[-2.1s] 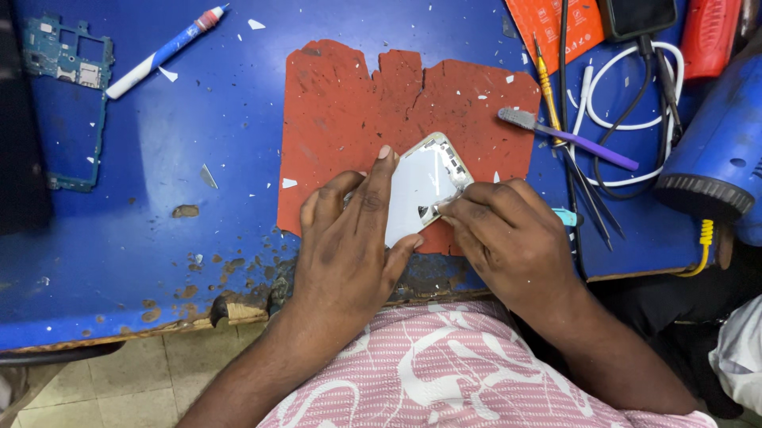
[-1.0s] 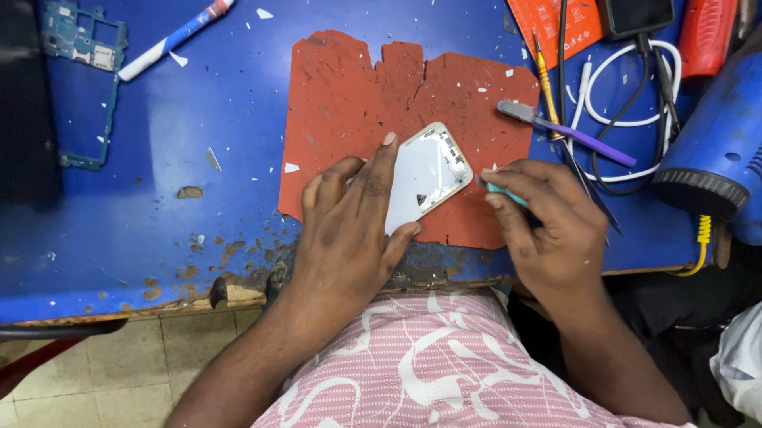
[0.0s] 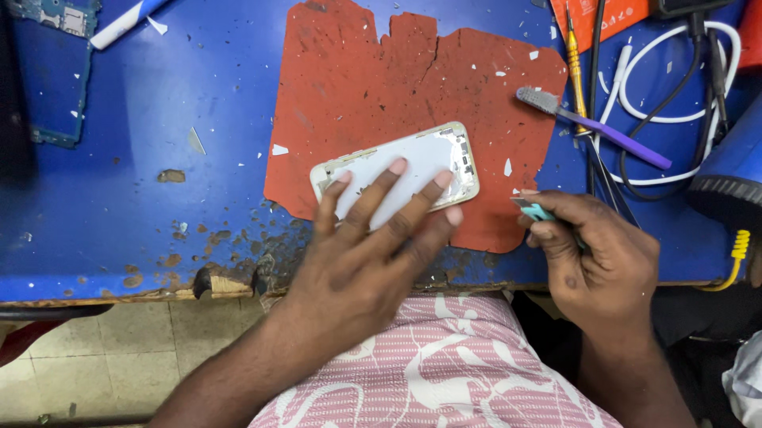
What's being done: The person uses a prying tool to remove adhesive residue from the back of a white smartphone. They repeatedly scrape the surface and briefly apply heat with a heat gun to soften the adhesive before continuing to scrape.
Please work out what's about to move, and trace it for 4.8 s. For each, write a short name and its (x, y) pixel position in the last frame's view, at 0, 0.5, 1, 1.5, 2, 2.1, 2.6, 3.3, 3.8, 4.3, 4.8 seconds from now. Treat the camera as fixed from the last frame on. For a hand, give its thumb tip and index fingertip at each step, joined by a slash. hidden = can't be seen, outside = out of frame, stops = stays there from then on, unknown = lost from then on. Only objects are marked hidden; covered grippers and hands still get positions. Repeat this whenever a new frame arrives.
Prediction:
white smartphone: (395, 177) (408, 178) (418, 174) (421, 173) (421, 173) (421, 173) (420, 174) (426, 170) (424, 171) (430, 168) (433, 166)
teal prying blade tool: (545, 215) (510, 224) (494, 225) (490, 226) (492, 225) (492, 225) (493, 225) (493, 227) (494, 226) (504, 212) (512, 217)
left hand: (408, 248)/(444, 215) (414, 227)/(399, 145) (430, 216)/(411, 133) (427, 216)/(411, 129) (425, 216)/(409, 124) (426, 216)/(410, 124) (426, 216)/(407, 119) (430, 212)/(416, 117) stops
right hand: (533, 211)/(533, 193) (475, 231)/(463, 207) (453, 232)/(448, 205) (446, 232)/(447, 204) (443, 229)/(445, 201) (446, 229)/(445, 201) (450, 230)/(448, 202) (448, 233)/(450, 205) (448, 228)/(446, 200) (452, 226)/(457, 200) (448, 223)/(449, 198)

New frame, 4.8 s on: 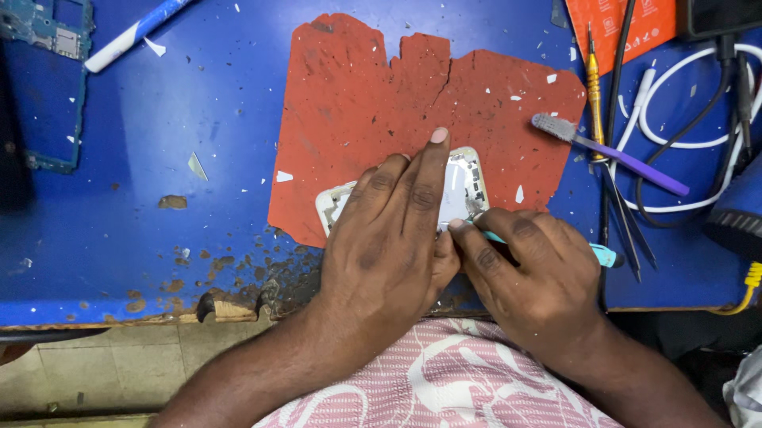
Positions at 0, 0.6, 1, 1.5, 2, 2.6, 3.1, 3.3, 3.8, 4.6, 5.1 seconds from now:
white smartphone: (444, 191) (436, 191) (437, 190) (440, 190) (437, 189) (442, 189) (437, 191) (437, 191) (445, 191) (401, 194) (399, 194)
teal prying blade tool: (524, 243) (521, 256) (517, 247) (533, 251) (516, 256) (517, 257) (519, 257) (520, 256) (533, 258) (567, 258) (557, 259)
left hand: (439, 234)/(430, 138) (441, 231)/(419, 130) (443, 231)/(427, 131) (440, 227)/(430, 133) (442, 228)/(422, 130) (441, 229)/(432, 135) (443, 230)/(424, 131) (445, 227)/(427, 131) (443, 228)/(433, 136) (420, 255)/(426, 239) (421, 262)/(424, 253)
right hand: (457, 244)/(459, 221) (460, 245)/(461, 221) (459, 243)/(466, 222) (456, 243)/(457, 219) (464, 241)/(460, 217) (458, 240)/(459, 218) (461, 238)/(461, 217) (461, 247)/(464, 219) (460, 246)/(458, 221) (508, 236)/(508, 222) (501, 239)/(497, 225)

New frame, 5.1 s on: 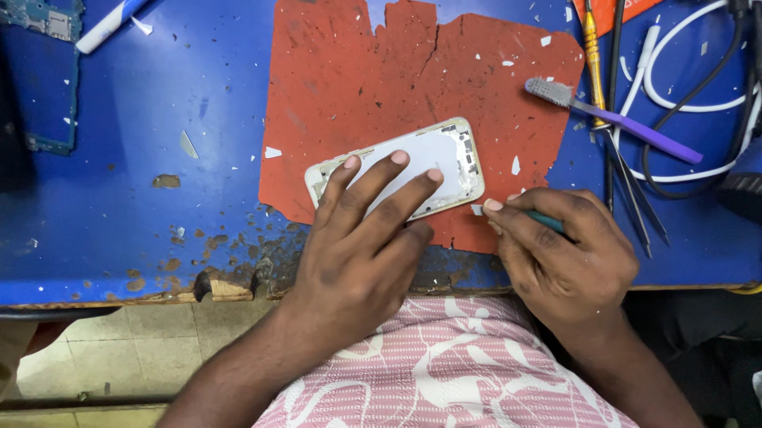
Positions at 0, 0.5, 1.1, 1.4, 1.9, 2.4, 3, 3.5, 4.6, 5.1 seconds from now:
white smartphone: (395, 174) (397, 176) (398, 173) (400, 170) (404, 154) (409, 155) (403, 167) stops
teal prying blade tool: (548, 222) (540, 207) (548, 215) (565, 209) (551, 209) (590, 234) stops
blue heat gun: (750, 172) (750, 172) (750, 172) (750, 172) (750, 172) outside outside outside outside (756, 26)
left hand: (418, 241)/(420, 232) (210, 207)/(217, 213) (350, 248)/(314, 154) (349, 241)/(317, 149) (338, 210)/(309, 114) (381, 215)/(375, 102) (346, 213)/(321, 107) (313, 182)/(274, 108) (307, 178)/(267, 107) (307, 178)/(266, 109)
right hand: (501, 217)/(495, 200) (540, 205)/(524, 189) (553, 208)/(555, 192) (566, 200)/(569, 185) (554, 210)/(552, 191) outside outside outside outside outside

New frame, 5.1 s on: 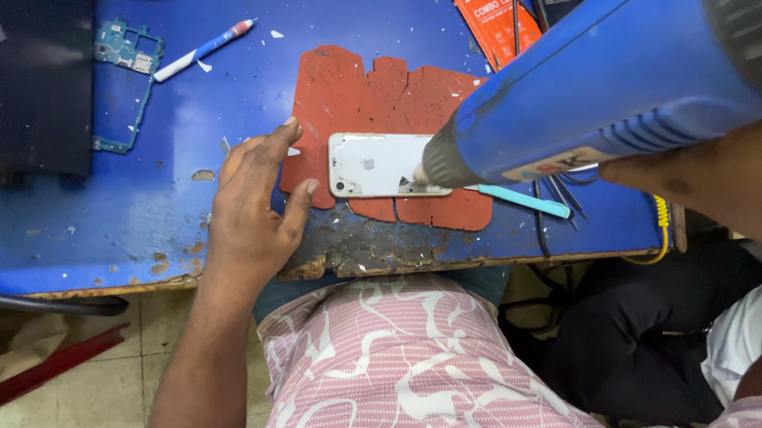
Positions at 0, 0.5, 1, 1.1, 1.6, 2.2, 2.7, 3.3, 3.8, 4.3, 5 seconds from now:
blue heat gun: (601, 93) (605, 101) (617, 96) (623, 96) (602, 106) (605, 110) (605, 86) (606, 80) (624, 100) (636, 107) (699, 120)
left hand: (313, 185)/(293, 123) (313, 184)/(293, 122) (313, 182)/(294, 121) (313, 183)/(293, 121) (312, 182)/(292, 121) (311, 181)/(291, 120) (310, 179)/(291, 119) (310, 181)/(290, 120) (310, 180)/(293, 118) (307, 178)/(290, 118) (331, 191)/(324, 127)
right hand: (618, 116)/(655, 79) (620, 119)/(658, 79) (627, 124)/(669, 84) (630, 125)/(672, 85) (633, 153)/(676, 116) (634, 160)/(679, 121) (619, 118)/(660, 72) (620, 117)/(663, 68) (632, 113)/(679, 63) (641, 143)/(692, 96) (672, 184)/(743, 144)

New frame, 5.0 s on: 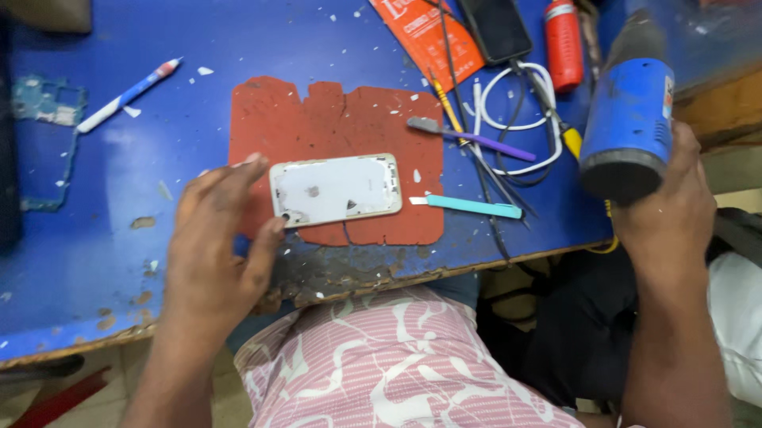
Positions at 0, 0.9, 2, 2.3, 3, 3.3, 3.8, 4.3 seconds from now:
teal prying blade tool: (469, 206) (437, 215) (439, 223) (437, 220) (434, 218) stops
blue heat gun: (631, 109) (571, 116) stops
left hand: (278, 220)/(258, 160) (389, 236)/(363, 150) (385, 233)/(363, 155) (386, 225)/(362, 149) (383, 226)/(353, 137) (383, 230)/(352, 139) (379, 226)/(356, 142) (378, 227)/(350, 136)
right hand: (617, 172)/(674, 129) (426, 232)/(401, 216) (406, 242)/(391, 219) (407, 239)/(389, 216) stops

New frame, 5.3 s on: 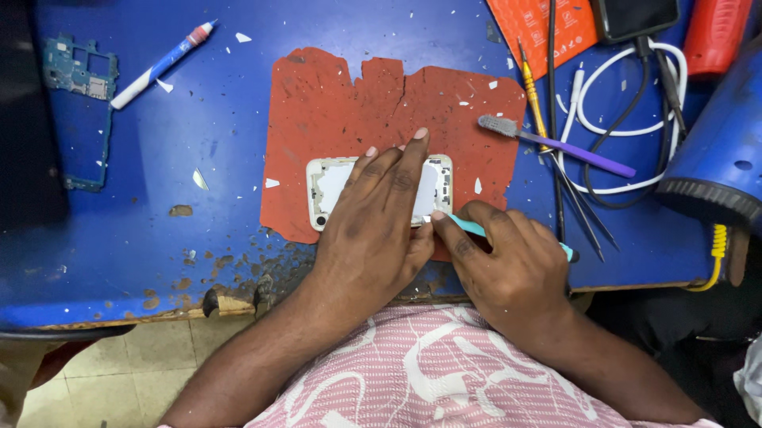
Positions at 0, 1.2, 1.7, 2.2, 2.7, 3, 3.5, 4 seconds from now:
teal prying blade tool: (491, 233) (501, 217) (499, 218) (502, 217) (501, 220) (500, 221) (509, 212) (555, 217)
left hand: (426, 227)/(415, 135) (435, 221)/(421, 123) (438, 225)/(421, 126) (435, 229)/(421, 127) (434, 225)/(420, 130) (434, 224)/(419, 128) (444, 221)/(419, 121) (231, 225)/(245, 216)
right hand: (450, 244)/(437, 212) (464, 234)/(450, 214) (464, 234)/(448, 213) (472, 236)/(452, 215) (464, 240)/(449, 217) (462, 236)/(449, 217) (481, 227)/(459, 203) (528, 210)/(520, 193)

